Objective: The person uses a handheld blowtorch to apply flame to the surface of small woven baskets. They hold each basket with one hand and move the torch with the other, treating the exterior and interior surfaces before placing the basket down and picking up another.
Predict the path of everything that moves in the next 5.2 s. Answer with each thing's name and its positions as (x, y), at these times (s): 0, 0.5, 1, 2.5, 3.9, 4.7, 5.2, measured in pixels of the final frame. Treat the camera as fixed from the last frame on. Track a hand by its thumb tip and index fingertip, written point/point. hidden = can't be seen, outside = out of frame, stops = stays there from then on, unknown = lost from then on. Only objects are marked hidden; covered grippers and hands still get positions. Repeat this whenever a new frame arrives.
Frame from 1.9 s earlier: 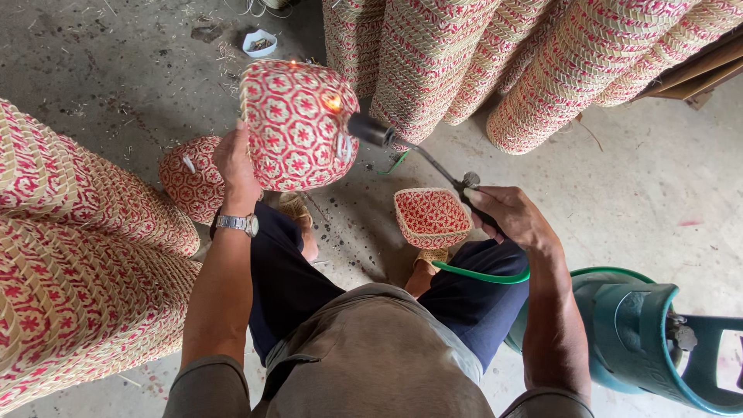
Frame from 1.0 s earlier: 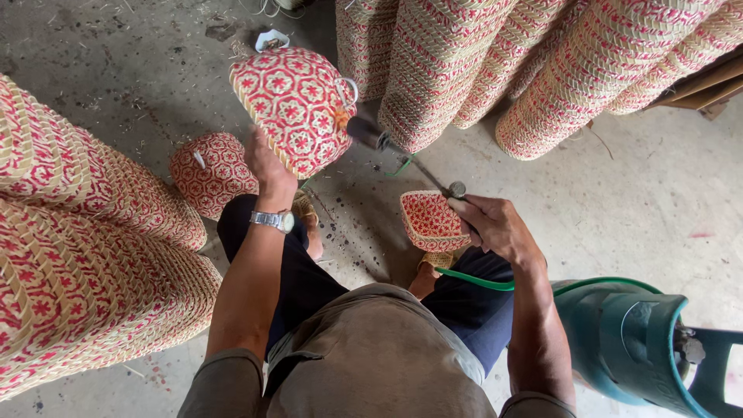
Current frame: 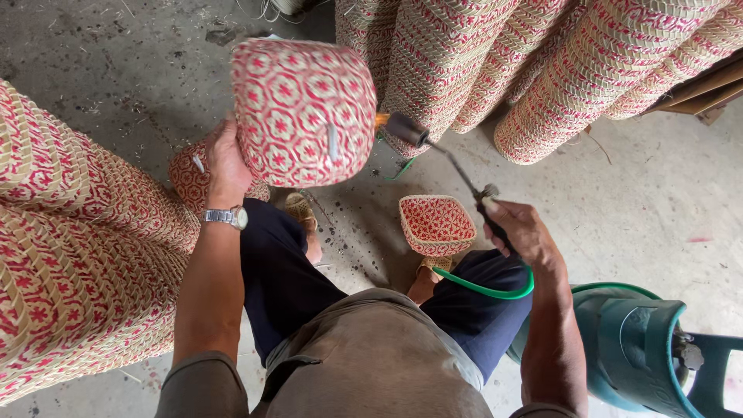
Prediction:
gas blowtorch with green hose: (450, 159) (436, 160) (400, 163) (367, 120) (366, 128) (369, 125) (394, 123)
red patterned woven basket: (304, 113) (304, 114) (316, 116) (201, 163) (187, 159) (196, 160) (207, 143)
left hand: (227, 111)/(249, 107) (246, 107)/(253, 130) (272, 118)/(286, 128) (242, 168)/(201, 150) (179, 149)/(171, 139) (223, 163)/(175, 153) (239, 146)/(223, 133)
right hand: (486, 202)/(481, 224) (477, 198)/(481, 226) (443, 193)/(445, 207) (397, 159)/(403, 181) (394, 164)/(397, 182) (395, 161)/(399, 178) (416, 164)/(417, 178)

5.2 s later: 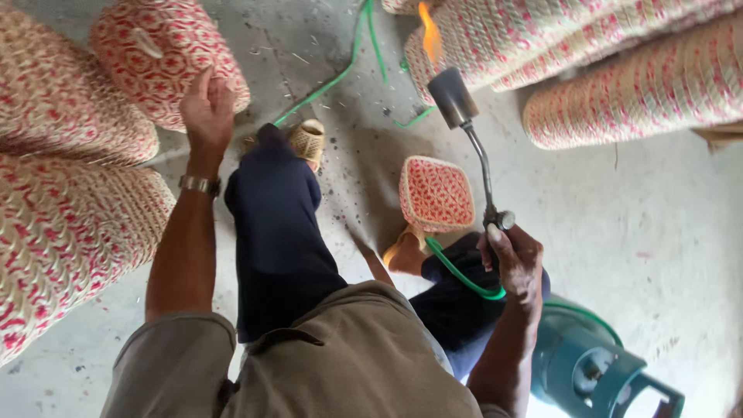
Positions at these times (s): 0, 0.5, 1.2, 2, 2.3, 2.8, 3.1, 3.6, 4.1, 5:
gas blowtorch with green hose: (479, 152) (565, 162) (607, 171) (468, 181) (478, 193) (513, 176) (526, 168) (528, 161) (501, 146) (485, 143)
red patterned woven basket: (438, 195) (438, 195) (439, 166) (374, 17) (362, 23) (390, 42) (408, 57) (421, 92) (427, 99) (422, 115)
left hand: (236, 86)/(212, 57) (413, 181)/(403, 153) (416, 185)/(415, 184) (348, 105)/(332, 73) (342, 113)/(307, 70) (339, 118)/(318, 74) (346, 122)/(329, 79) (356, 133)/(339, 87) (360, 136)/(350, 94) (332, 105)/(349, 76)
right hand: (493, 226)/(483, 237) (536, 229)/(530, 218) (562, 215)/(557, 206) (483, 243)/(482, 234) (488, 253)/(489, 241) (514, 239)/(513, 229) (519, 235)/(514, 237) (520, 227)/(516, 222) (503, 220)/(502, 218) (497, 223)/(488, 236)

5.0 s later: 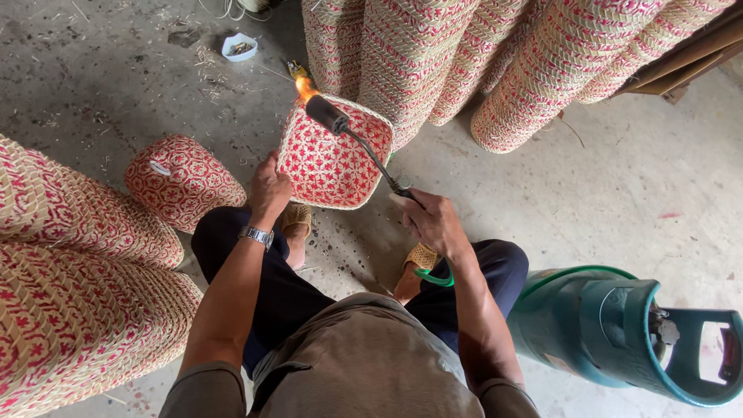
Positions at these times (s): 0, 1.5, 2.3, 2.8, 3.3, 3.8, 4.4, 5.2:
gas blowtorch with green hose: (367, 149) (410, 168) (420, 155) (445, 145) (482, 120) (431, 124) (371, 185) (353, 203)
red patterned woven basket: (334, 153) (314, 158) (308, 134) (352, 155) (388, 173) (378, 214) (354, 173) (315, 143)
left hand: (278, 173)/(283, 149) (258, 170)/(254, 142) (255, 159)/(256, 147) (348, 211)/(345, 198) (364, 233)/(369, 239) (330, 219)/(331, 196) (314, 202)/(320, 194) (296, 195)/(291, 183)
right hand: (406, 204)/(409, 219) (457, 213)/(463, 235) (462, 203)/(469, 229) (418, 200)/(423, 212) (443, 175)/(449, 189) (428, 186)/(440, 195) (402, 228)/(408, 227) (387, 230)/(388, 219)

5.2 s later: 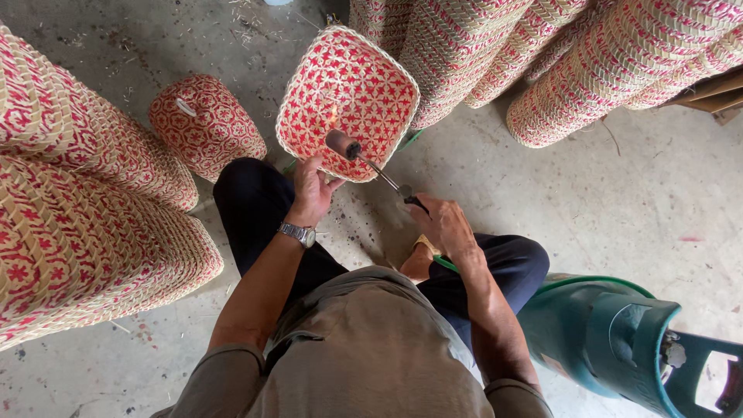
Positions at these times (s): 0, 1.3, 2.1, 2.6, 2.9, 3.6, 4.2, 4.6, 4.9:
gas blowtorch with green hose: (380, 173) (403, 146) (410, 137) (438, 156) (409, 128) (433, 144) (450, 163) (459, 150) (465, 147)
red patterned woven basket: (347, 104) (332, 91) (358, 112) (346, 103) (363, 114) (366, 118) (326, 68) (323, 74) (325, 82)
left hand: (319, 155)/(315, 143) (316, 155)/(298, 139) (339, 166)/(330, 150) (330, 157)/(309, 142) (338, 160)/(331, 145) (329, 146)/(328, 138) (276, 95)/(282, 87) (270, 80)/(274, 78) (274, 71)/(275, 80)
right hand: (411, 206)/(413, 195) (425, 193)/(431, 186) (427, 192)/(431, 186) (446, 208)/(447, 203) (420, 185)/(427, 182) (448, 200)/(449, 204) (471, 213)/(465, 235) (476, 206)/(470, 231) (481, 202)/(472, 225)

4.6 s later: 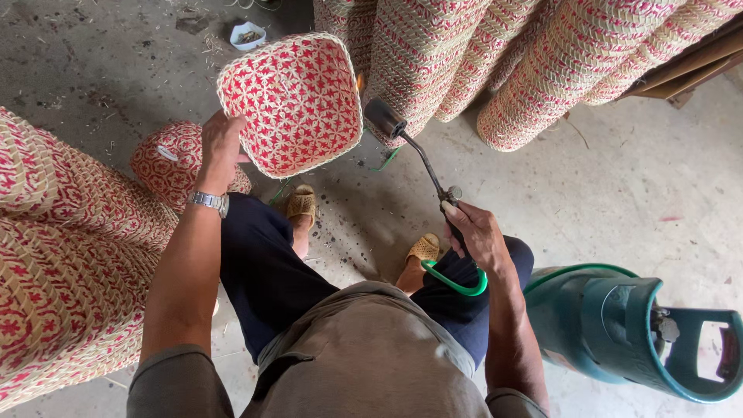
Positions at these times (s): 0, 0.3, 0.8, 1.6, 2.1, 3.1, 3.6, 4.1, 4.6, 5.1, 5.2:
gas blowtorch with green hose: (423, 156) (429, 152) (431, 155) (429, 162) (427, 164) (411, 161) (417, 146) (443, 140) (457, 138) (447, 136) (449, 139)
red patterned woven basket: (290, 104) (294, 112) (302, 114) (308, 108) (307, 115) (316, 120) (304, 143) (296, 145) (290, 140) (287, 130) (287, 127)
left hand: (241, 116)/(245, 115) (244, 108)/(246, 116) (245, 92)/(238, 87) (274, 79)/(272, 53) (294, 83)/(293, 62) (295, 137)/(300, 117) (268, 130)/(271, 125) (265, 121)/(261, 117) (242, 111)/(243, 113) (216, 106)/(222, 110) (215, 104)/(221, 109)
right hand: (447, 206)/(446, 230) (452, 201)/(447, 224) (457, 200)/(456, 225) (457, 204)/(459, 230) (460, 205)/(461, 230) (441, 201)/(437, 210) (459, 175)/(462, 202) (476, 166)/(485, 193) (499, 168)/(507, 195) (503, 174)/(508, 200) (505, 175)/(508, 201)

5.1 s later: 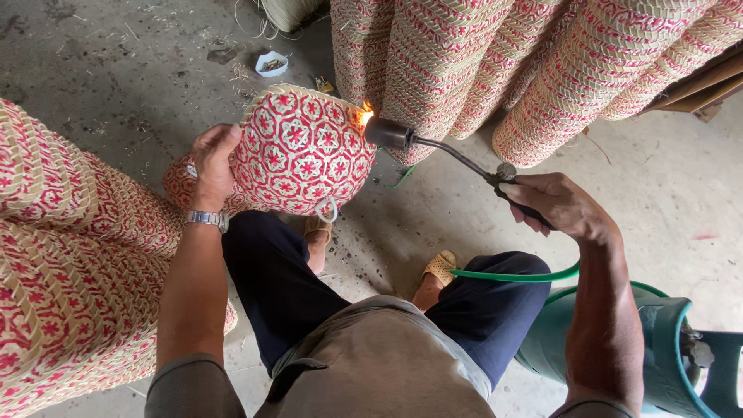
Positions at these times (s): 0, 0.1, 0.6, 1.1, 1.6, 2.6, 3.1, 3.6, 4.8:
gas blowtorch with green hose: (453, 152) (454, 154) (443, 139) (462, 146) (443, 177) (443, 153) (423, 150) (429, 153) (427, 145)
red patterned woven basket: (302, 150) (301, 147) (291, 159) (286, 144) (277, 103) (289, 111) (314, 138) (316, 136) (228, 136)
left hand: (237, 130)/(242, 134) (236, 128)/(242, 133) (265, 132)/(258, 131) (209, 138)/(226, 135) (223, 140)/(252, 119) (220, 121)/(233, 125) (263, 136)/(271, 142) (276, 144)/(284, 147) (183, 170)/(189, 159)
right hand: (509, 188)/(515, 213) (511, 189)/(515, 214) (489, 167)/(502, 194) (512, 181)/(517, 208) (490, 203)/(497, 227) (485, 192)/(490, 217) (471, 179)/(479, 207) (464, 184)/(467, 206) (462, 190)/(466, 215)

